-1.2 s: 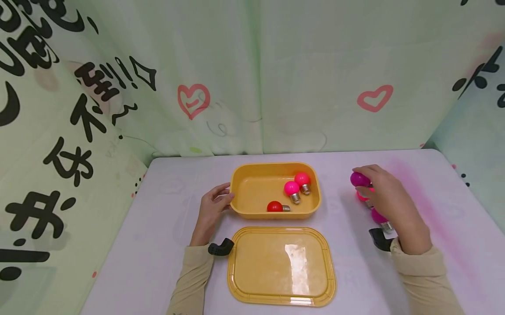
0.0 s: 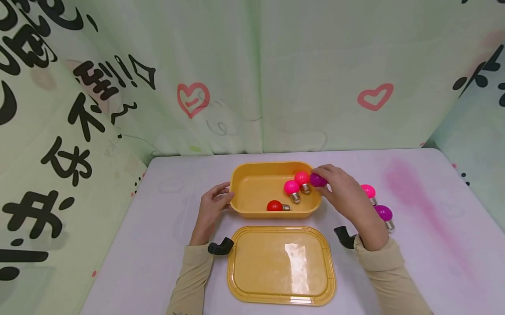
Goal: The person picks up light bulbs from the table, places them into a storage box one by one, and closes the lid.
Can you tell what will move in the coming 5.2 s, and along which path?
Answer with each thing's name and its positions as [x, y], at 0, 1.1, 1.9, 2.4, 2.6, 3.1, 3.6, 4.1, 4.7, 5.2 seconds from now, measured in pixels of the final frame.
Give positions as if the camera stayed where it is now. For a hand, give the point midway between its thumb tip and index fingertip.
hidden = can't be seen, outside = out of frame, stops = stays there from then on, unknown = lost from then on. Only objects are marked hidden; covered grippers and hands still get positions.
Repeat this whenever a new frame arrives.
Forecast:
purple light bulb: [318, 180] [301, 183] [300, 187] [297, 190] stops
right hand: [320, 182] [303, 185] [302, 188] [302, 190] [301, 190] [298, 191] [304, 188] [317, 185] [335, 184] [350, 185]

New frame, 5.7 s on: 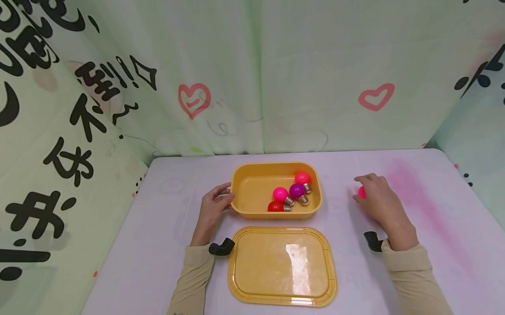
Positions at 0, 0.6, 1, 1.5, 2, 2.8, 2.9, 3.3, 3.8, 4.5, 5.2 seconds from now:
pink light bulb: [363, 192] [362, 193] [361, 190] [350, 188] [338, 187] [317, 185] [312, 185] [304, 186] [301, 191] [299, 192] [296, 187]
right hand: [359, 188] [362, 191] [361, 190] [350, 189] [339, 187] [319, 186] [316, 186] [308, 189] [304, 194] [302, 194] [301, 189]

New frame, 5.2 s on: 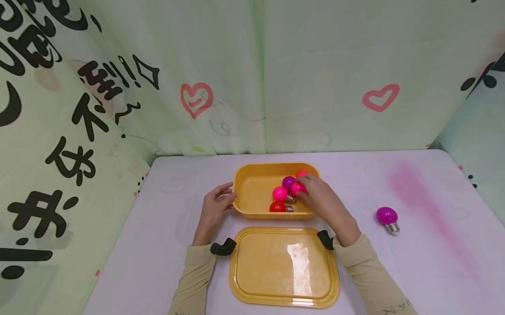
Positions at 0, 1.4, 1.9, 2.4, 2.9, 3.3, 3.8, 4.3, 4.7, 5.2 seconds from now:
purple light bulb: [387, 219] [387, 219] [387, 219] [387, 219] [387, 219] [387, 218] [386, 216] [385, 215] [386, 216] [380, 210]
right hand: [303, 190] [302, 190] [307, 190] [321, 190] [338, 196] [354, 199] [370, 203] [381, 211] [386, 215] [380, 210]

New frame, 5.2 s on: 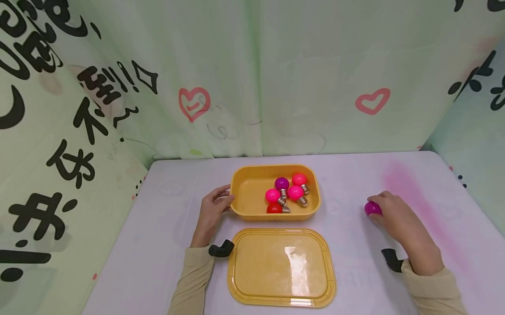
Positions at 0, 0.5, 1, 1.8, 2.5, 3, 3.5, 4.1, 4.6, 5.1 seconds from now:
purple light bulb: [373, 209] [357, 198] [339, 193] [319, 189] [302, 193] [296, 196] [292, 201] [286, 203] stops
right hand: [373, 210] [356, 200] [340, 195] [319, 193] [304, 196] [299, 200] [295, 202] [288, 203] stops

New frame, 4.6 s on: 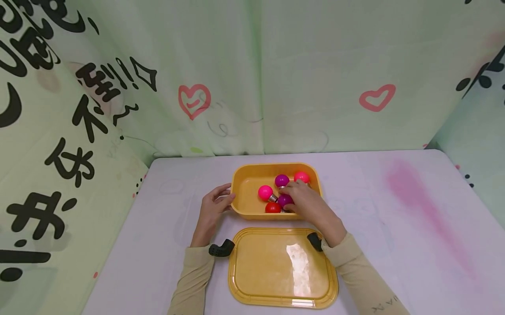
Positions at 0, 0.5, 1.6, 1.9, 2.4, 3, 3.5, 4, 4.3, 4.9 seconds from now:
left hand: [241, 188] [241, 189] [234, 196] [233, 203] [234, 216] [238, 228] [242, 237] stops
right hand: [288, 200] [291, 200] [311, 202] [321, 207] [327, 219] [326, 233] [325, 239] stops

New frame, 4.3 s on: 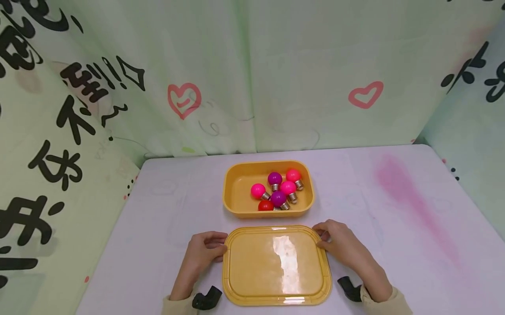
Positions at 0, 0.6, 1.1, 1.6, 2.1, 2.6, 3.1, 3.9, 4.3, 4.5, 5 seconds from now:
yellow plastic box lid: [277, 265] [275, 263] [275, 257] [272, 246] [269, 233] [266, 218] [264, 207] [262, 192] [262, 188] stops
left hand: [235, 240] [233, 237] [231, 231] [227, 222] [223, 212] [218, 200] [216, 189] [212, 181] [212, 180] [213, 181] [217, 183]
right hand: [320, 235] [321, 235] [321, 228] [322, 218] [321, 206] [320, 194] [319, 185] [319, 177] [321, 177] stops

